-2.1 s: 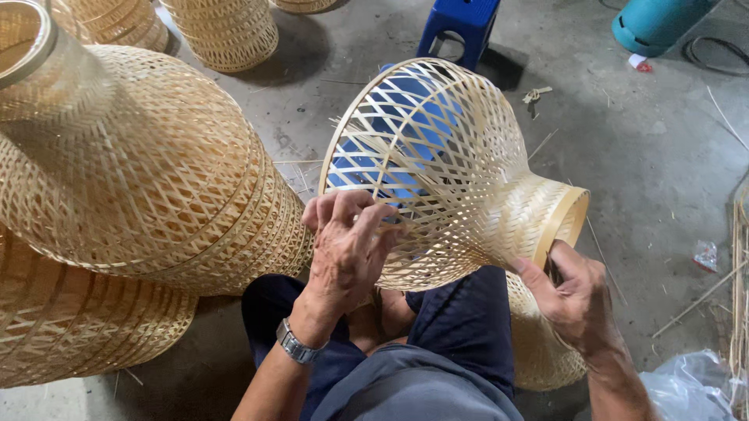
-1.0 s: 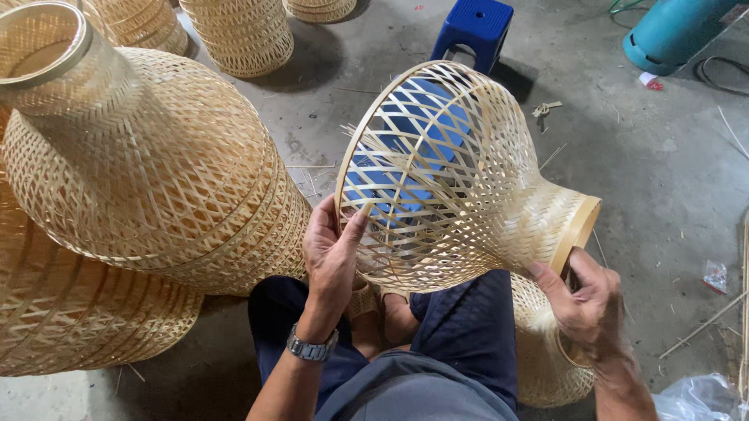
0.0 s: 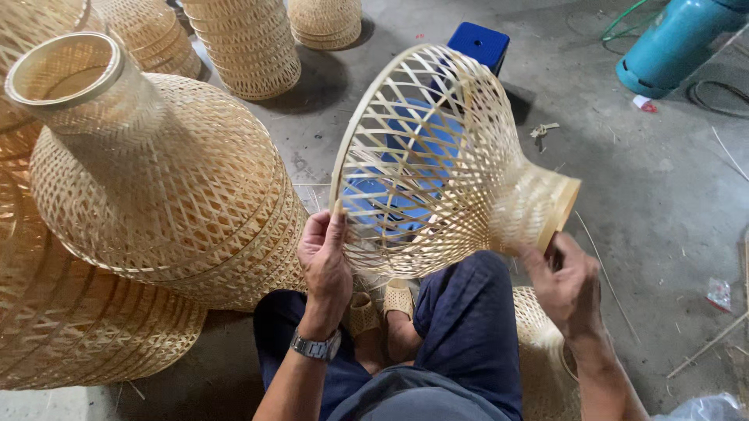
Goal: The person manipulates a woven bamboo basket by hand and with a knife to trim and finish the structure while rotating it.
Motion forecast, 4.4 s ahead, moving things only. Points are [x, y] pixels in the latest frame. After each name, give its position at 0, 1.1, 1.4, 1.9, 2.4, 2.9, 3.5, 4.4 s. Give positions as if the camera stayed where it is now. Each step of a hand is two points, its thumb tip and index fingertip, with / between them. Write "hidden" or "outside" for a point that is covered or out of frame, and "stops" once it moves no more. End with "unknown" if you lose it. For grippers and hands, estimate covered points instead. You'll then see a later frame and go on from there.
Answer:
woven bamboo basket with narrow neck: [442, 171] [437, 207] [437, 208] [434, 214] [388, 223] [376, 221] [374, 229] [386, 204]
knife with wooden handle: [554, 257] [564, 262] [564, 262] [566, 259] [553, 287] [495, 251] [492, 255] [509, 235]
left hand: [335, 216]/[340, 212] [342, 210]/[345, 202] [343, 210]/[346, 201] [349, 222]/[352, 204] [337, 229]/[340, 201] [320, 232]/[324, 205] [320, 235]/[325, 204] [295, 238]/[298, 201]
right hand: [524, 245]/[527, 244] [529, 253]/[533, 254] [529, 254]/[534, 255] [531, 251]/[533, 250] [463, 252]/[461, 218] [386, 264]/[374, 209] [395, 238]/[368, 213] [477, 232]/[474, 220]

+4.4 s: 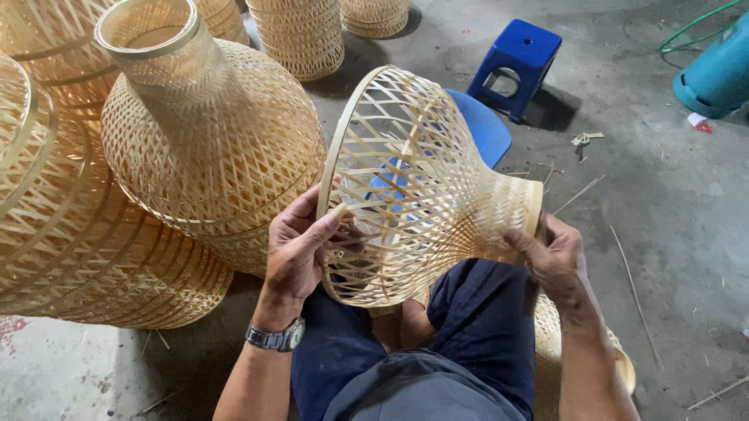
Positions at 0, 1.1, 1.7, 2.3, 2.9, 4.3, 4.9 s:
woven bamboo basket with narrow neck: [421, 193] [442, 199] [440, 198] [448, 201] stops
knife with wooden handle: [543, 239] [554, 279] [549, 278] [553, 286] stops
left hand: [332, 214]/[338, 179] [349, 240]/[343, 186] [333, 240]/[331, 208] [337, 238]/[342, 209] [359, 210]/[362, 197] [341, 205]/[347, 185] [351, 221]/[354, 196]
right hand: [510, 232]/[507, 219] [530, 234]/[529, 227] [534, 237]/[527, 235] [543, 244]/[539, 237] [540, 247]/[536, 241] [537, 243]/[533, 240] [543, 249]/[537, 243]

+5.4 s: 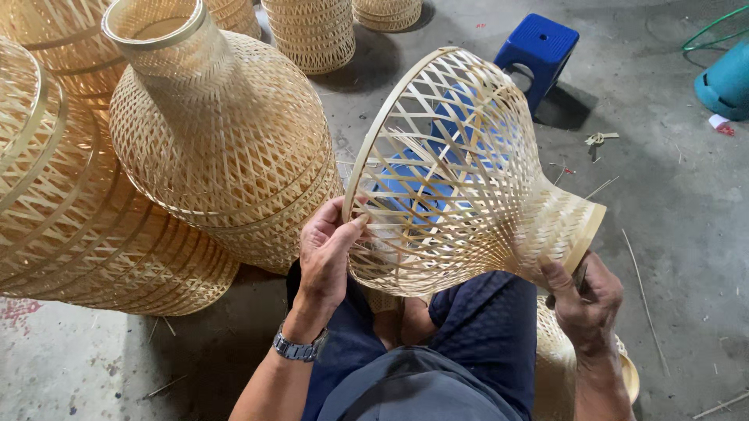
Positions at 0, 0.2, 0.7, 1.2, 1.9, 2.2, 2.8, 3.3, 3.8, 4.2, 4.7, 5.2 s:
woven bamboo basket with narrow neck: [463, 187] [465, 189] [470, 197] [469, 198] [469, 185] [464, 191] [468, 186] [470, 180] [460, 202] [459, 207] [464, 200] [467, 200]
knife with wooden handle: [571, 283] [569, 287] [573, 287] [572, 289] [577, 277] [574, 273] [576, 279] [563, 290] [556, 296] [559, 292] stops
left hand: [359, 218]/[365, 198] [359, 218]/[352, 184] [401, 249]/[395, 219] [405, 251]/[398, 222] [364, 190]/[367, 178] [373, 203]/[371, 186] [364, 202]/[372, 187] [365, 221]/[374, 205] [376, 203]/[380, 184] [375, 207]/[380, 185] stops
right hand: [549, 261]/[549, 252] [552, 261]/[552, 254] [551, 262]/[550, 259] [551, 259]/[550, 257] [545, 262]/[548, 250] [544, 257]/[546, 249] [547, 264]/[550, 260] [556, 252]/[552, 249] [549, 258]/[545, 250] [552, 256]/[547, 245] [552, 251]/[549, 239] [553, 247]/[551, 232]

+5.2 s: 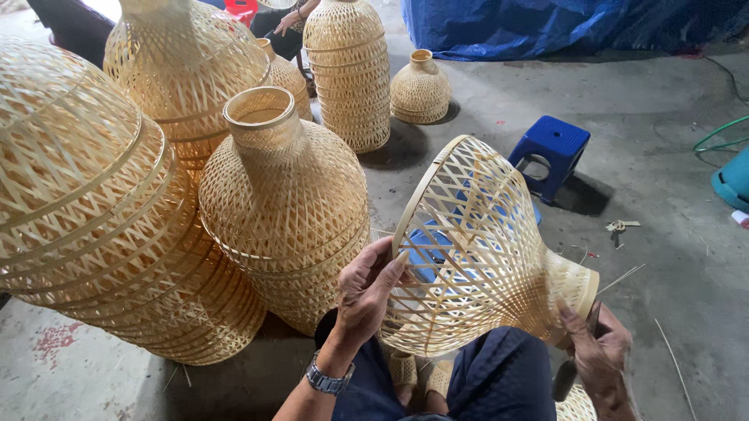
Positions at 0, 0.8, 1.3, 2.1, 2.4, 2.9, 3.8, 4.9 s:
woven bamboo basket with narrow neck: [482, 257] [497, 235] [504, 258] [509, 250] [505, 253] [510, 256] [508, 251] [519, 258]
knife with wooden handle: [577, 353] [612, 331] [624, 356] [615, 317] [618, 321] [621, 346] [614, 355] [631, 337]
left hand: [400, 261]/[403, 240] [397, 250]/[401, 229] [444, 271]/[427, 235] [401, 235]/[387, 205] [407, 226]/[413, 222] [399, 235]/[413, 221] [395, 235]/[407, 233] [458, 284]/[447, 254]
right hand: [566, 309]/[563, 294] [582, 290]/[580, 287] [591, 297]/[588, 293] [580, 300]/[581, 288] [583, 305]/[583, 290] [582, 329]/[589, 317] [576, 337]/[584, 326] [578, 304]/[596, 299]

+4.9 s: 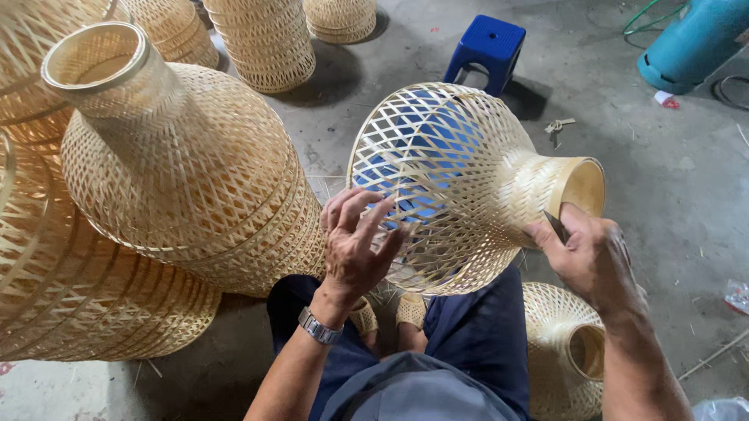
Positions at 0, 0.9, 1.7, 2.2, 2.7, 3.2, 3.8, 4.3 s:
woven bamboo basket with narrow neck: [466, 189] [465, 191] [460, 180] [442, 185] [440, 191] [442, 179] [441, 165] [435, 207]
knife with wooden handle: [580, 248] [597, 266] [600, 273] [545, 249] [538, 256] [564, 279] [546, 218] [541, 139]
left hand: [406, 230]/[390, 201] [410, 239]/[399, 198] [383, 223]/[340, 182] [365, 209]/[325, 181] [387, 222]/[319, 192] [377, 238]/[328, 211] [372, 238]/[355, 220] [325, 222]/[370, 202]
right hand: [530, 225]/[546, 217] [526, 234]/[548, 238] [520, 258]/[542, 258] [510, 238]/[535, 244] [503, 246]/[526, 248] [492, 266]/[510, 270] [514, 212]/[532, 217] [503, 169]/[499, 146]

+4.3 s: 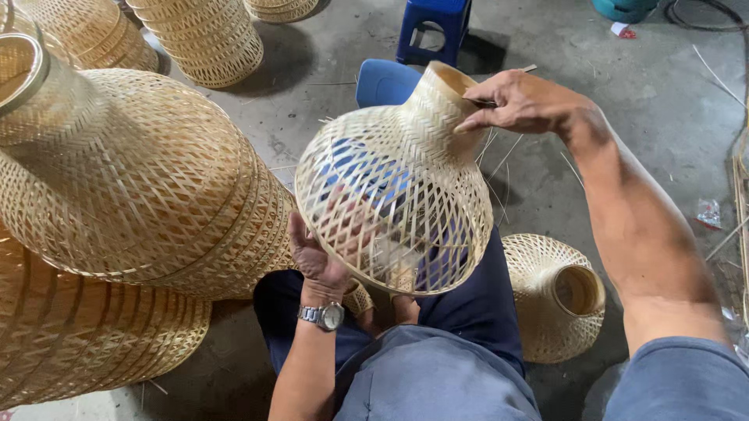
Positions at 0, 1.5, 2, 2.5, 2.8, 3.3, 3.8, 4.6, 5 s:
woven bamboo basket with narrow neck: [400, 181] [392, 180] [388, 182] [393, 160] [388, 172] [386, 180] [381, 150] [399, 135] [418, 142]
knife with wooden handle: [496, 94] [493, 102] [494, 102] [520, 109] [516, 118] [512, 125] [520, 137] [520, 112] [542, 76]
left hand: [289, 214]/[335, 187] [323, 230]/[364, 198] [319, 232]/[362, 200] [297, 221]/[345, 186] [310, 216]/[350, 188] [312, 218]/[353, 190] [279, 211]/[324, 189] [298, 203]/[320, 189] [327, 199]/[339, 187]
right hand: [463, 131]/[456, 108] [466, 126]/[453, 105] [464, 125]/[451, 105] [488, 131]/[479, 113] [485, 141]/[478, 125] [483, 145]/[476, 130] [502, 146]/[502, 137] [490, 122]/[483, 109] [460, 84]/[467, 58]

